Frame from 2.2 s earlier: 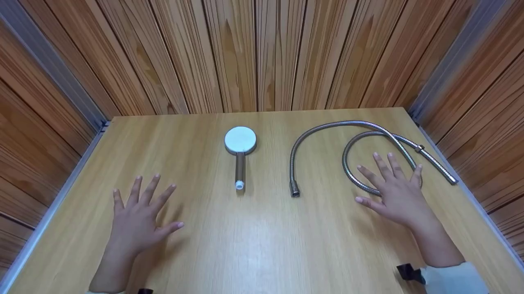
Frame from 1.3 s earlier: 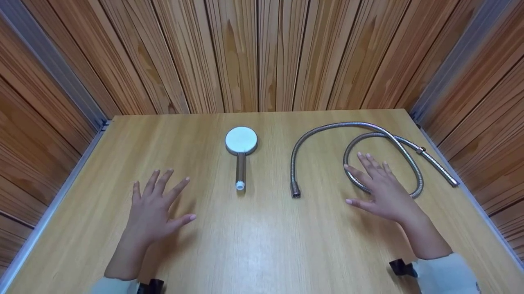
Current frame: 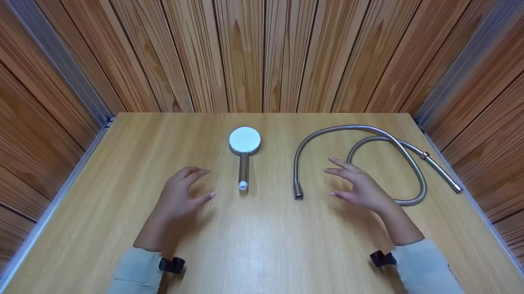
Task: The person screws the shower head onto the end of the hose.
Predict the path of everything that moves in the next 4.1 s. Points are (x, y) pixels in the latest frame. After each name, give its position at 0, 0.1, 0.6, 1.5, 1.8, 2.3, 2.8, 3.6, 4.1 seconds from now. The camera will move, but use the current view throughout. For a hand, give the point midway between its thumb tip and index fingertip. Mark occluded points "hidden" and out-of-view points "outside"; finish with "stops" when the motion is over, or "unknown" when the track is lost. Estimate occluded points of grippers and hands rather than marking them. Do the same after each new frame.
chrome shower head with round white face: (245, 153) (245, 153) (245, 153) (245, 153) (245, 153) (245, 153) (244, 146) (236, 141) (229, 139)
left hand: (216, 183) (218, 181) (223, 174) (237, 168) (243, 166) (248, 165) (247, 163) (245, 162) (239, 160)
right hand: (331, 183) (330, 183) (322, 182) (309, 175) (305, 174) (299, 173) (299, 175) (298, 187) (296, 185)

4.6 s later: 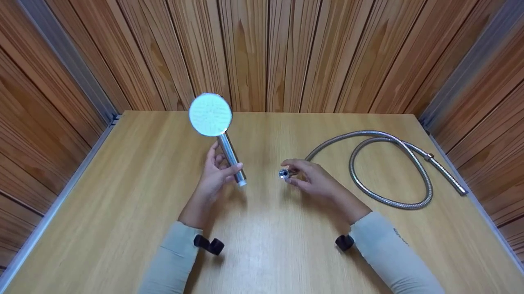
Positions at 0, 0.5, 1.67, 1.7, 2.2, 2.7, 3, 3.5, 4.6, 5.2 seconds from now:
left hand: (234, 152) (232, 144) (232, 141) (233, 141) (240, 139) stops
right hand: (288, 174) (285, 180) (279, 181) (279, 181) (272, 177) stops

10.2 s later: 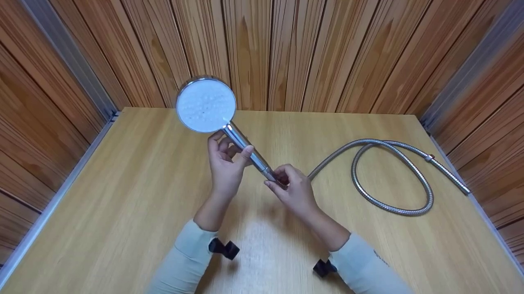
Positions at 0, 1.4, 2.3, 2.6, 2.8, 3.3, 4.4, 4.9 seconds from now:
chrome shower head with round white face: (227, 126) (229, 126) (229, 126) (228, 126) (228, 126) (231, 127) (205, 123) (194, 125)
left hand: (243, 139) (246, 139) (246, 139) (245, 139) (245, 139) (246, 140) (226, 136) (214, 135)
right hand: (273, 180) (273, 179) (273, 179) (273, 177) (272, 176) (271, 178) (293, 178) (293, 182)

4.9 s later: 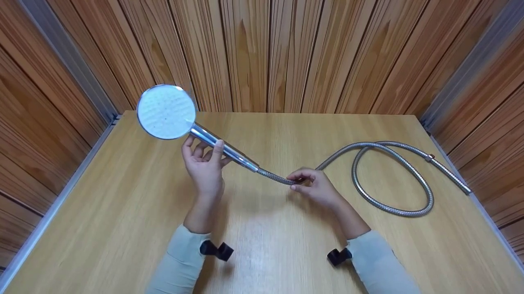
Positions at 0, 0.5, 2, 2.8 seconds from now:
chrome shower head with round white face: (192, 127) (187, 134) (203, 155) (205, 157)
left hand: (212, 138) (205, 142) (221, 162) (217, 165)

